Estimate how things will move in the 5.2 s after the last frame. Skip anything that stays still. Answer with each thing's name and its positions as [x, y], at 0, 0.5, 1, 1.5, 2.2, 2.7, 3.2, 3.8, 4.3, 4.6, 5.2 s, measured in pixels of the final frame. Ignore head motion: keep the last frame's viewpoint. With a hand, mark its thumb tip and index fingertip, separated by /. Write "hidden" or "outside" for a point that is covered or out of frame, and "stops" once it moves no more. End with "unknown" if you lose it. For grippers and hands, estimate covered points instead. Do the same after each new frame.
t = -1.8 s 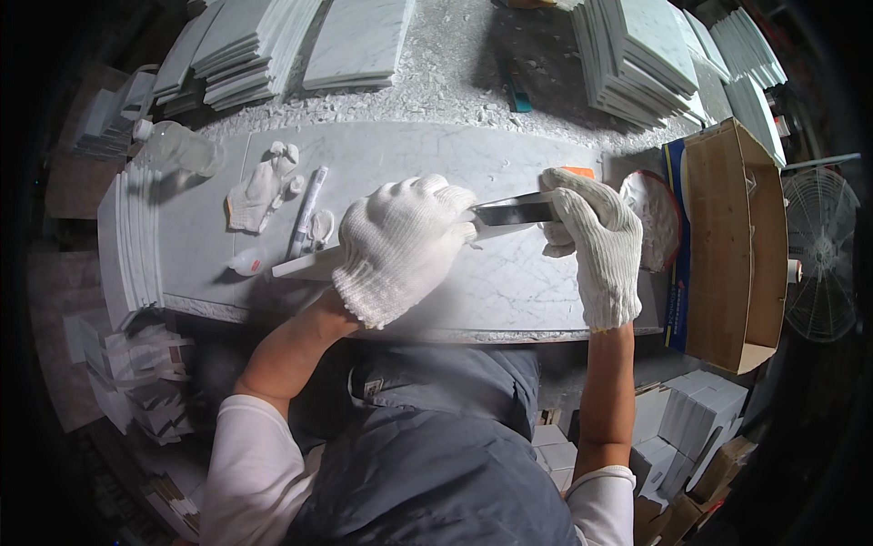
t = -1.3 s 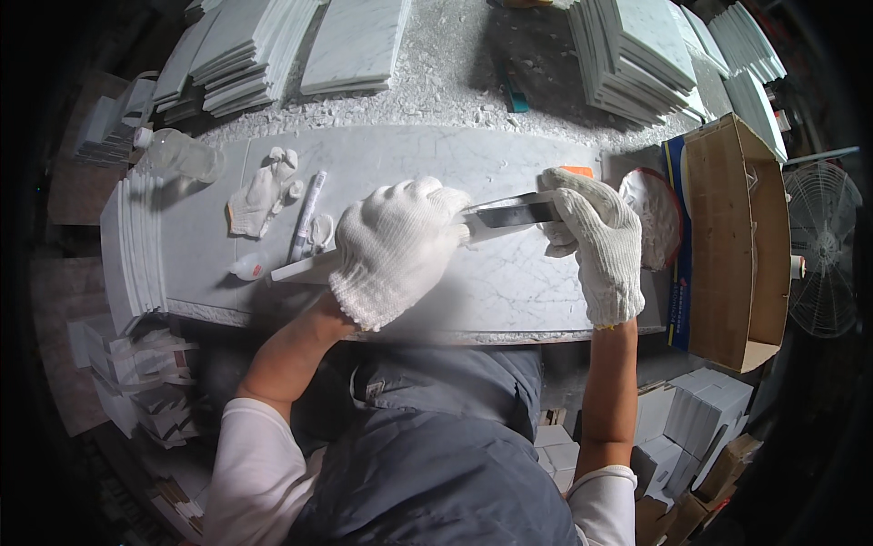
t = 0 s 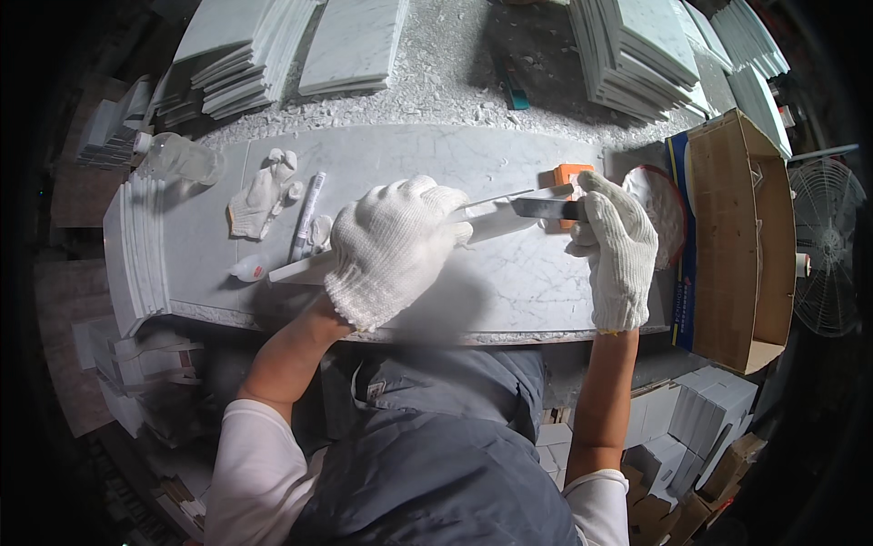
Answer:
flat metal scraper blade: [558, 209] [522, 217] [554, 217] [556, 214] [524, 217] [571, 207] [518, 226] [646, 252] [651, 247] [642, 237] [640, 233]
left hand: [457, 231]/[455, 200] [456, 235]/[455, 204] [454, 231]/[453, 201] [455, 235]/[452, 202] [455, 233]/[455, 199] [456, 235]/[450, 204] [447, 231]/[452, 199] [457, 233]/[455, 202] [445, 232]/[439, 197] stops
right hand: [589, 192]/[583, 175] [559, 195]/[552, 180] [595, 204]/[588, 187] [596, 197]/[596, 184] [561, 191]/[552, 180] [608, 196]/[604, 180] [564, 207]/[552, 192] [679, 251]/[676, 233] [673, 247]/[674, 238] [665, 236]/[666, 226] [662, 231]/[661, 221]

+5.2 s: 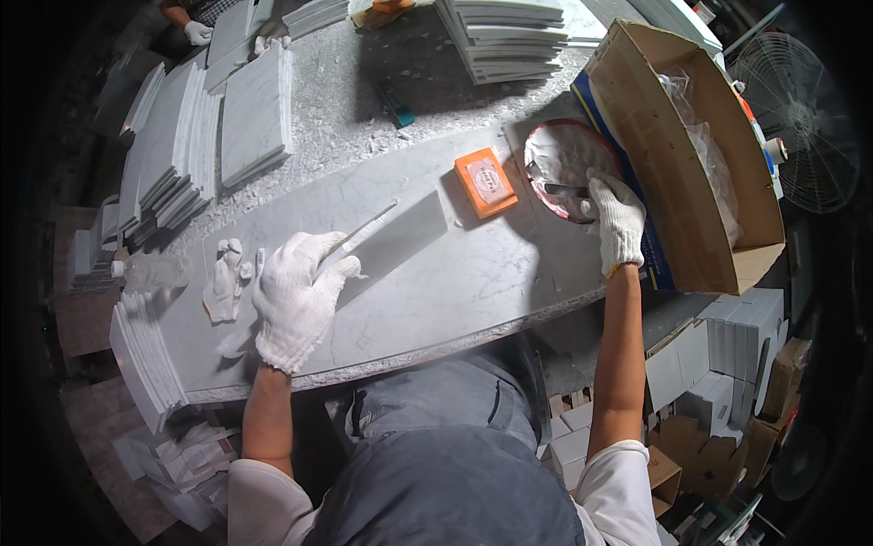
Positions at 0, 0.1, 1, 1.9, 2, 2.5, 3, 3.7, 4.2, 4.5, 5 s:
flat metal scraper blade: [573, 191] [575, 190] [415, 215] [421, 219] [416, 225] [410, 226] [405, 225] [611, 206] [587, 197] [596, 196] [428, 222]
left hand: [351, 267]/[338, 241] [350, 264]/[338, 238] [356, 255]/[352, 231] [355, 257]/[356, 233] [356, 258]/[356, 235] [363, 261]/[352, 236] [361, 259]/[352, 233] [355, 265]/[343, 239] [355, 269]/[342, 244] [354, 266]/[343, 241] [358, 258]/[351, 235]
right hand: [593, 180]/[592, 170] [597, 180]/[595, 174] [429, 181]/[432, 170] [439, 186]/[442, 172] [434, 190]/[437, 177] [429, 194]/[432, 181] [422, 191]/[426, 180] [637, 194]/[639, 184] [607, 186]/[606, 176] [624, 185]/[621, 177] [445, 183]/[446, 174]

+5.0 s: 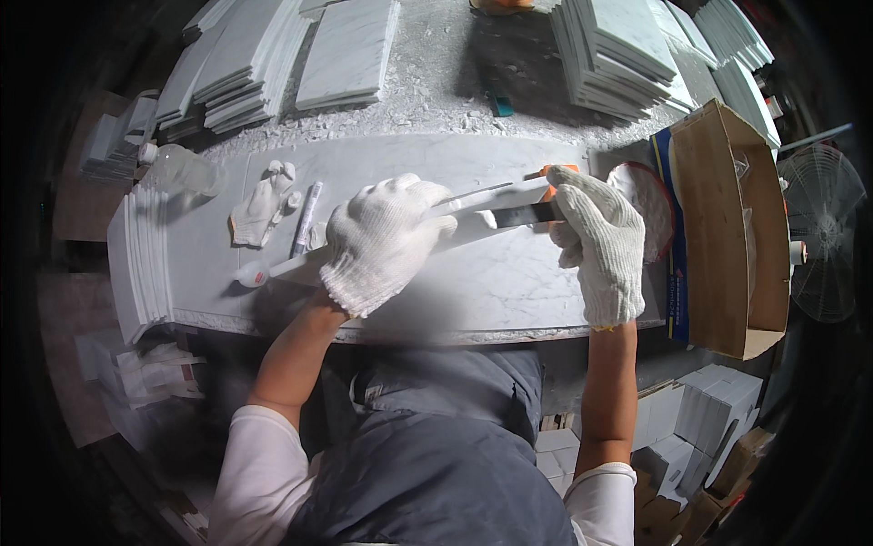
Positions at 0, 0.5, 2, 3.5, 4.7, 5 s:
flat metal scraper blade: [529, 213] [498, 195] [504, 204] [522, 202] [522, 201] [560, 203]
right hand: [564, 185]/[555, 176] [538, 159]/[535, 139] [535, 173]/[532, 160] [556, 180]/[551, 168] [553, 175]/[550, 162] [594, 187]/[589, 173]

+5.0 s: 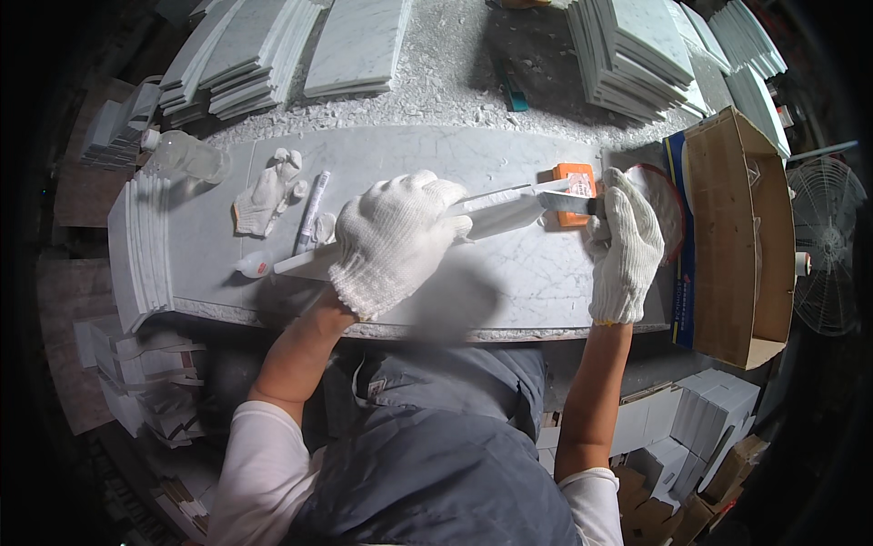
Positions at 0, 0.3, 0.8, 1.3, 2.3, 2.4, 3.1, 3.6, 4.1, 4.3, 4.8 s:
flat metal scraper blade: [574, 203] [526, 218] [535, 211] [662, 254] [648, 242] [647, 242] [587, 210] [526, 196] [521, 193] [541, 200] [515, 210]
left hand: [458, 226]/[452, 198] [451, 224]/[451, 195] [458, 227]/[453, 198] [451, 226]/[452, 195] [445, 226]/[441, 196] [448, 225]/[443, 194] [455, 222]/[452, 192] [446, 217]/[458, 196] [439, 217]/[451, 194] [449, 220]/[456, 196] [453, 222]/[455, 195]
right hand: [610, 189]/[605, 174] [567, 193]/[563, 176] [578, 196]/[571, 180] [691, 258]/[692, 248] [670, 240]/[672, 232] [669, 240]/[668, 232] [628, 192]/[622, 176] [556, 164]/[553, 147] [559, 162]/[559, 137] [580, 167]/[574, 146] [556, 188]/[551, 176]

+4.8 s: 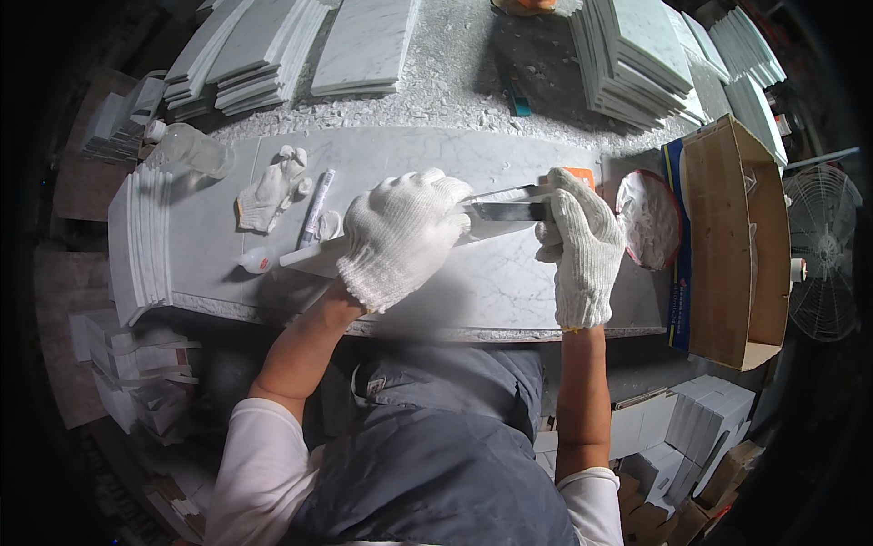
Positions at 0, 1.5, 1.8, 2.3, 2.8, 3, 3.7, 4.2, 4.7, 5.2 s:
flat metal scraper blade: [518, 212] [518, 208] [541, 205] [655, 241] [544, 227] [524, 217] [633, 229] [648, 256] [641, 248] [641, 234]
right hand: [558, 191]/[554, 179] [557, 187]/[552, 173] [584, 189]/[581, 175] [682, 250]/[679, 235] [593, 211]/[580, 194] [565, 192]/[553, 177] [663, 241]/[657, 224] [673, 260]/[671, 250] [659, 246]/[657, 239] [666, 231]/[660, 218]

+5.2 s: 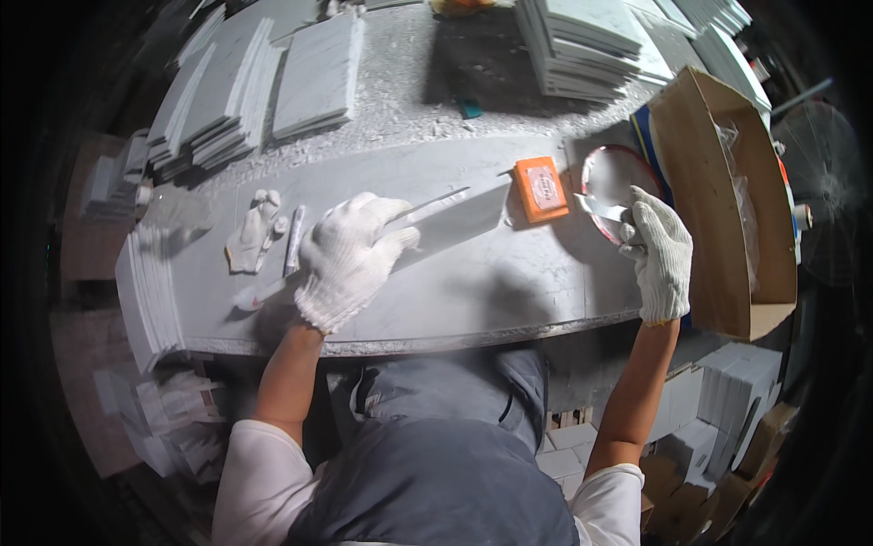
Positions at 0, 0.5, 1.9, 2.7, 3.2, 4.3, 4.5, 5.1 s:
flat metal scraper blade: [612, 213] [475, 204] [480, 209] [487, 202] [462, 206] [489, 204] [522, 198] [637, 237]
right hand: [637, 204]/[631, 192] [497, 173]/[492, 166] [510, 182]/[503, 168] [510, 175]/[504, 165] [491, 176]/[487, 161] [517, 178]/[514, 165] [564, 182]/[561, 168] [651, 237]/[650, 229]

